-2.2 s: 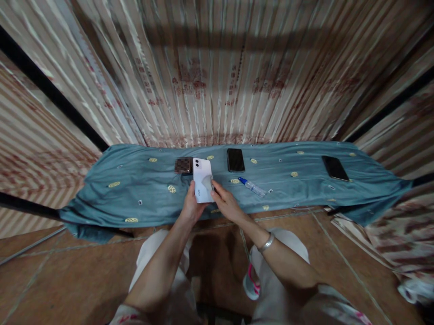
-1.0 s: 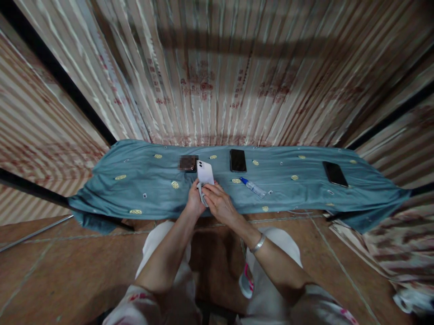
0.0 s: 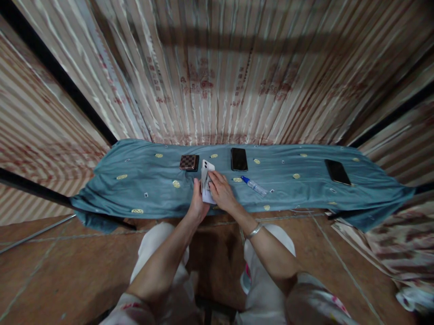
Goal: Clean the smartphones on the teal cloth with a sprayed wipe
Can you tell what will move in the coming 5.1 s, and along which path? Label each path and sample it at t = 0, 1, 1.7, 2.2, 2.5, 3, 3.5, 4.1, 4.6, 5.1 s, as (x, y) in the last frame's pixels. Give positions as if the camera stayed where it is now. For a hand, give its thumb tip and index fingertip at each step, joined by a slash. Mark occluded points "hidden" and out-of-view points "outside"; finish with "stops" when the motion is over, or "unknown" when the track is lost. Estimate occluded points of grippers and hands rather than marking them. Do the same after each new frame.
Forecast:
white smartphone: (208, 181) (207, 180) (208, 177) (224, 175) (223, 179) (217, 181) (215, 181) (222, 189) (225, 190) (222, 186)
white wipe: (207, 181) (205, 186) (212, 197) (226, 194) (231, 191) (234, 188) (240, 173) (216, 179) (229, 168) (234, 168)
left hand: (197, 179)/(211, 173) (197, 179)/(209, 176) (205, 178)/(207, 173) (226, 190)/(218, 174) (214, 183)/(207, 171) (203, 183)/(227, 188) (204, 183)/(222, 188) (220, 188)/(223, 196) (223, 191)/(226, 199) (218, 188)/(225, 195)
right hand: (210, 183)/(207, 172) (213, 188)/(206, 176) (211, 190)/(205, 185) (225, 179)/(224, 184) (229, 178)/(231, 183) (229, 177)/(231, 179) (240, 168)/(237, 170) (226, 185)/(214, 172) (233, 175)/(229, 161) (233, 170)/(230, 164)

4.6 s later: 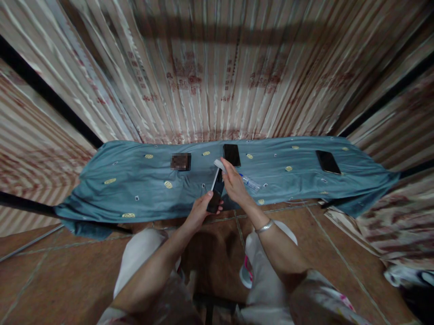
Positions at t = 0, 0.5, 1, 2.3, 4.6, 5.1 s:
white smartphone: (217, 189) (214, 184) (200, 174) (193, 174) (188, 177) (197, 181)
white wipe: (220, 165) (225, 165) (210, 184) (204, 182) (190, 185) (189, 168)
left hand: (214, 190)/(219, 197) (209, 187)/(218, 193) (195, 177)/(201, 174) (197, 174)/(188, 165) (186, 172)/(189, 169) (196, 176)/(197, 173)
right hand: (224, 173)/(219, 158) (225, 167)/(221, 161) (207, 174)/(203, 172) (203, 169)/(193, 176) (188, 179)/(185, 178) (193, 163)/(194, 168)

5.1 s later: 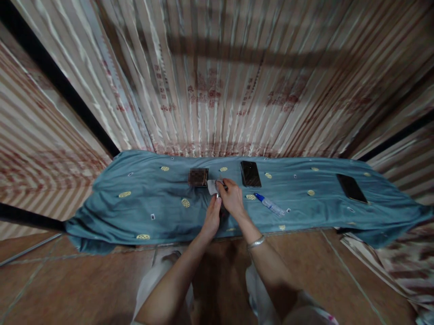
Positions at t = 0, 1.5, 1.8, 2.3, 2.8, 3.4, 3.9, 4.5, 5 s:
white smartphone: (220, 202) (232, 208) (227, 204) (218, 196) (209, 194) (209, 194) (224, 203) (232, 212) (231, 213)
white wipe: (213, 187) (231, 188) (223, 193) (213, 205) (211, 211) (219, 206) (229, 193) (235, 191) (228, 192)
left hand: (221, 197)/(220, 193) (228, 196)/(236, 197) (221, 193)/(229, 192) (201, 188)/(221, 191) (198, 187)/(215, 184) (203, 187)/(216, 185) (216, 194)/(226, 191) (226, 203)/(234, 203) (224, 201)/(235, 203)
right hand: (218, 182)/(217, 187) (236, 190)/(228, 182) (229, 197)/(219, 187) (216, 209)/(208, 200) (216, 212)/(208, 207) (222, 205)/(216, 201) (232, 193)/(228, 189) (239, 190)/(233, 185) (234, 196)/(225, 187)

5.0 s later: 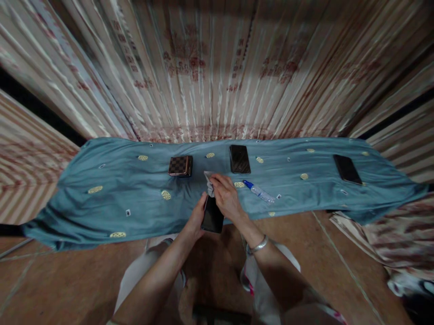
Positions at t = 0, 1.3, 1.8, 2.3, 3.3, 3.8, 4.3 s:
white smartphone: (214, 206) (194, 187) (207, 194) (213, 206) (193, 208) (200, 206) (196, 201)
white wipe: (210, 183) (202, 203) (217, 190) (224, 187) (189, 200) (199, 185) (209, 185)
left hand: (207, 193)/(219, 194) (186, 180)/(200, 179) (199, 186)/(212, 186) (202, 194)/(220, 195) (181, 193)/(199, 196) (189, 190)/(207, 193) (191, 189)/(201, 191)
right hand: (216, 187)/(205, 178) (208, 206)/(202, 199) (220, 193)/(216, 186) (227, 187)/(222, 181) (195, 219)/(177, 210) (203, 186)/(192, 176) (207, 182)/(205, 181)

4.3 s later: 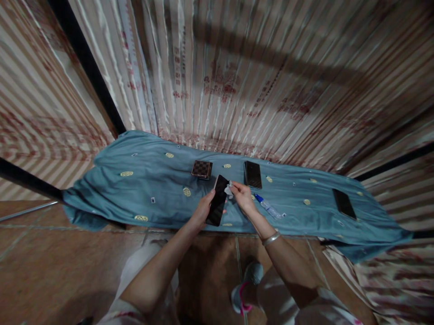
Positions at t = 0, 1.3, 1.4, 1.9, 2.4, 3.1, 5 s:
white smartphone: (218, 200) (214, 193) (215, 194) (213, 191) (212, 196) (214, 192) (221, 207)
white wipe: (229, 190) (225, 193) (223, 183) (208, 198) (207, 214) (234, 216) (220, 190)
left hand: (216, 189)/(223, 193) (202, 181)/(219, 182) (203, 182)/(220, 182) (201, 180)/(217, 186) (204, 182)/(218, 184) (203, 181)/(220, 181) (216, 190)/(230, 190)
right hand: (228, 186)/(225, 186) (231, 191)/(225, 184) (228, 182)/(221, 175) (212, 202)/(203, 194) (212, 218)/(201, 210) (241, 215)/(236, 210) (225, 194)/(215, 181)

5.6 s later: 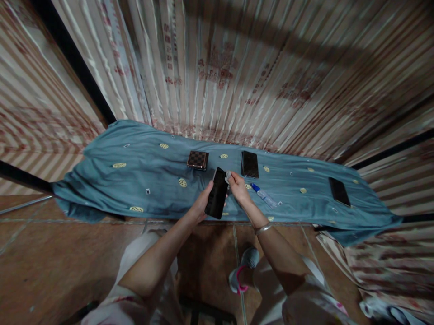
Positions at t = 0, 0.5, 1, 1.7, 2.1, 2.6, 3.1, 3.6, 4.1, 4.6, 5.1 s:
white smartphone: (217, 193) (214, 188) (210, 183) (219, 185) (219, 186) (218, 183) (228, 187) (228, 194) (231, 193) (240, 193) (243, 187)
white wipe: (229, 178) (221, 185) (216, 208) (222, 208) (220, 212) (234, 220) (235, 209) (228, 185) (243, 180) (251, 180) (253, 179)
right hand: (227, 175)/(223, 175) (220, 182)/(218, 182) (215, 200)/(215, 199) (222, 200)/(224, 199) (219, 207)/(221, 204) (238, 220)/(239, 214) (238, 216)/(237, 198) (232, 187)/(230, 171) (243, 175)/(239, 179) (254, 176)/(250, 179) (258, 175)/(250, 179)

